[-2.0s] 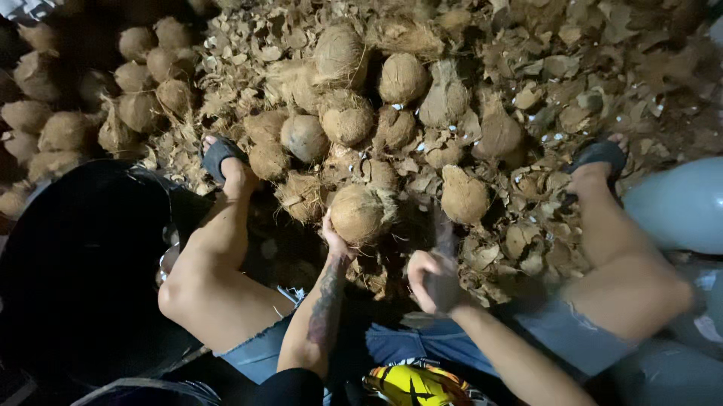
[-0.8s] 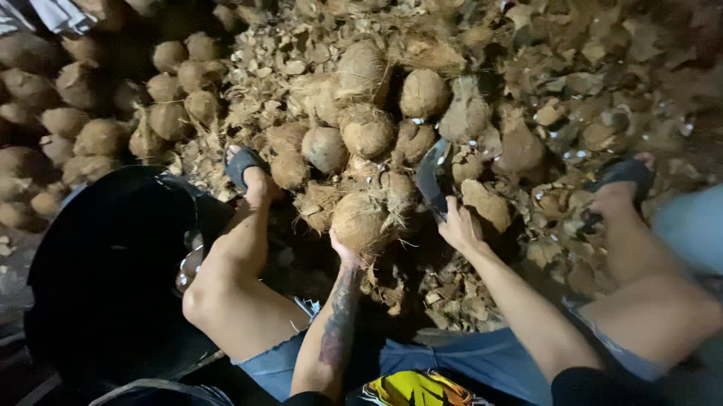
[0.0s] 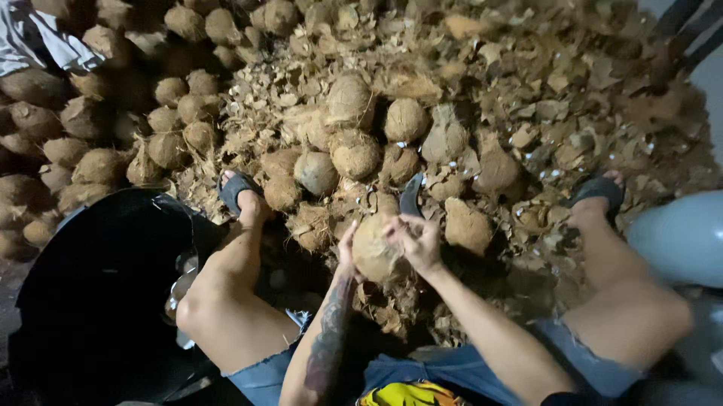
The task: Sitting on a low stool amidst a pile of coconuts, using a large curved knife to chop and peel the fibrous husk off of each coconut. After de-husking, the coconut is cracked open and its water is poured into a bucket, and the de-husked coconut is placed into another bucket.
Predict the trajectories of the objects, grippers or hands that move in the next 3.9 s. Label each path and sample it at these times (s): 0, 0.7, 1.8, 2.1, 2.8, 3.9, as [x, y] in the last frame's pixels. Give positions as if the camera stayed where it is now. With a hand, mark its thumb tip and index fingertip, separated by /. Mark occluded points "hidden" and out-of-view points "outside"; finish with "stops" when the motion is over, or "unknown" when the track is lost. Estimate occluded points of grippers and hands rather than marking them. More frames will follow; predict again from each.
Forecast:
brown coconut: [378, 248] [383, 271] [395, 253] [392, 239] [410, 282] [389, 242]
left hand: [355, 215]/[377, 216] [366, 216]/[395, 231] [362, 254]/[421, 236] [367, 227]/[384, 221] [417, 274]/[422, 232] [371, 222]/[387, 223]
right hand: [388, 220]/[384, 226] [373, 254]/[391, 274] [569, 164]/[516, 176] [480, 183]/[468, 198] [398, 250]/[395, 241] [394, 185]/[404, 199]

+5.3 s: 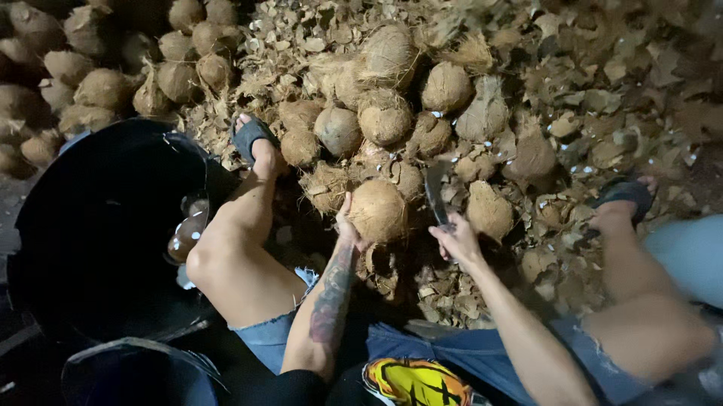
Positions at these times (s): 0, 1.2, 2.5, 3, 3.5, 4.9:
brown coconut: [376, 211] [380, 211] [378, 213] [381, 217] [394, 212] [393, 216]
large curved knife: [436, 201] [429, 252] [408, 246] [409, 256] [417, 253] [406, 307]
left hand: [350, 196]/[376, 196] [355, 202]/[374, 198] [352, 204]/[371, 197] [361, 203]/[378, 197] [373, 200]/[388, 198] [371, 201]/[383, 199]
right hand: [433, 236]/[443, 225] [424, 308]/[433, 325] [413, 299]/[419, 295] [418, 307]/[421, 309] [420, 305]/[426, 299] [413, 311]/[424, 306]

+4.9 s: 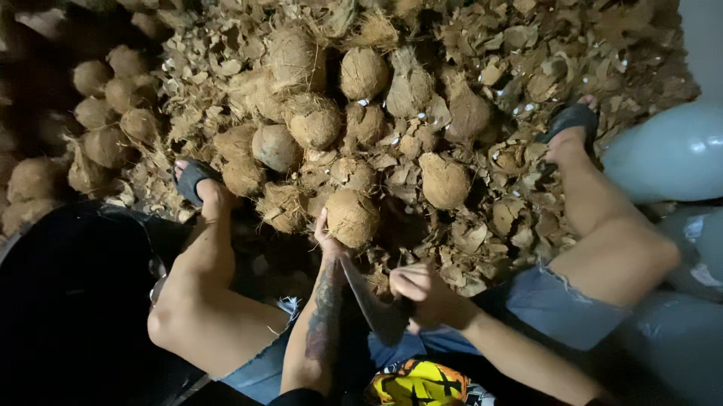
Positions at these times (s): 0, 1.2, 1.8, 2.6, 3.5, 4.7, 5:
brown coconut: [350, 218] [336, 212] [338, 216] [340, 219] [340, 213] [356, 215] [349, 215]
large curved knife: [377, 307] [381, 236] [400, 253] [418, 220] [468, 253] [400, 240] [389, 239]
left hand: [324, 210]/[336, 204] [303, 209]/[325, 196] [304, 216]/[325, 201] [306, 215]/[328, 204] [309, 215]/[325, 198] [339, 216]/[341, 191] [326, 209]/[343, 199]
right hand: [388, 308]/[398, 299] [399, 273]/[413, 291] [400, 285]/[409, 291] [406, 276]/[416, 292] [402, 293]/[411, 299] [406, 311]/[413, 322] [409, 286]/[423, 302]

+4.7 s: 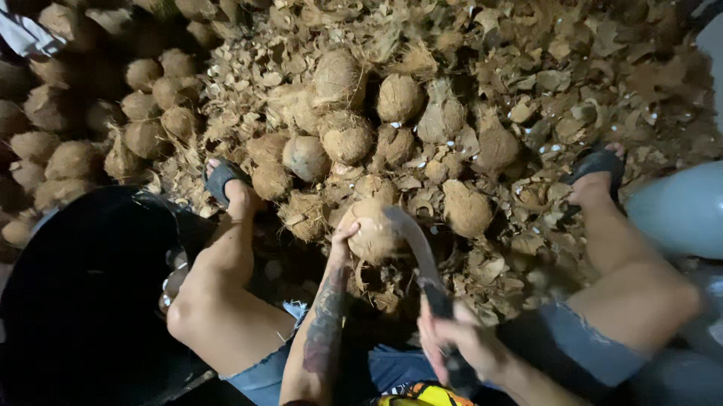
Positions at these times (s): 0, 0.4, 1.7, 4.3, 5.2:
brown coconut: [375, 231] [368, 230] [362, 230] [358, 234] [370, 233]
large curved knife: [424, 259] [406, 259] [405, 249] [395, 259] [461, 260]
left hand: [360, 230]/[363, 206] [347, 222]/[364, 215] [334, 222]/[353, 213] [331, 219]/[356, 216] [348, 219]/[365, 218]
right hand: [422, 330]/[428, 342] [421, 308]/[434, 327] [408, 291]/[411, 286] [422, 314]/[427, 311] [420, 301]/[427, 314]

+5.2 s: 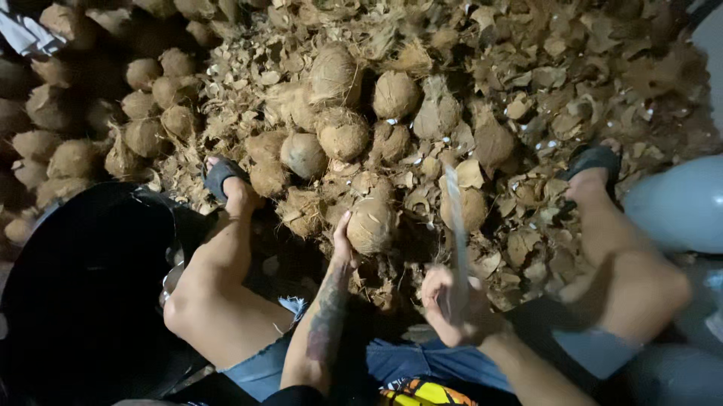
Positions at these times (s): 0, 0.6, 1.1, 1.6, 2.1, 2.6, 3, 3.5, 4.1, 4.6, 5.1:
brown coconut: [371, 226] [364, 217] [356, 218] [364, 221] [360, 225] [350, 225] [354, 224] [351, 215] [358, 218] [369, 233] [360, 213]
large curved knife: [459, 248] [471, 323] [475, 319] [491, 278] [447, 236] [382, 256] [445, 248] [405, 246] [413, 242] [411, 252] [422, 232]
left hand: [349, 212]/[366, 211] [336, 211]/[357, 202] [323, 213]/[347, 203] [335, 216]/[359, 209] [326, 215]/[355, 209] [318, 212]/[343, 205] [315, 215]/[347, 202] [320, 210]/[341, 198] [328, 207]/[350, 201] [343, 212]/[364, 209] [323, 213]/[358, 202]
right hand: [419, 289]/[425, 303] [413, 292]/[421, 298] [410, 283]/[421, 293] [424, 295]/[429, 306] [426, 297]/[434, 301] [404, 307]/[415, 307] [423, 312]/[433, 316] [419, 294]/[420, 293] [427, 298]/[437, 307] [421, 299]/[428, 298] [427, 280]/[436, 293]

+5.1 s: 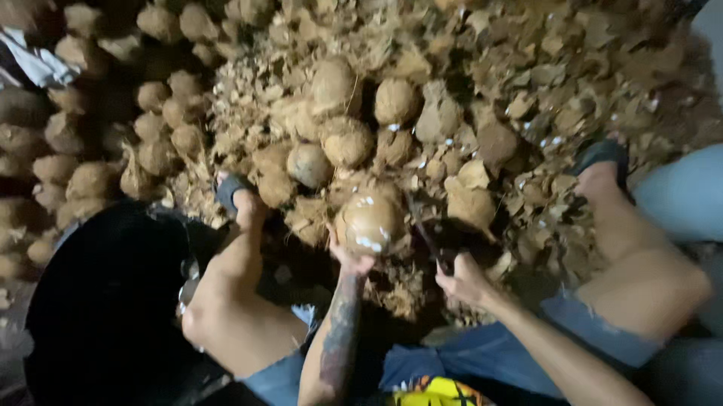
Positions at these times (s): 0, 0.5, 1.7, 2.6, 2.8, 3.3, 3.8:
brown coconut: [366, 223] [370, 236] [349, 218] [360, 232] [358, 234] [358, 232] [368, 237]
large curved knife: [428, 239] [402, 263] [421, 255] [466, 344] [420, 263] [403, 258] [481, 334]
left hand: [330, 224]/[364, 212] [346, 222]/[363, 217] [316, 222]/[348, 210] [331, 227]/[352, 217] [328, 231]/[351, 221] [326, 226]/[350, 218] [342, 226]/[366, 220]
right hand: [435, 286]/[445, 300] [427, 304]/[432, 298] [426, 296]/[438, 303] [425, 331]/[435, 329] [421, 298]/[425, 296] [420, 303]/[426, 297] [424, 311]/[432, 310]

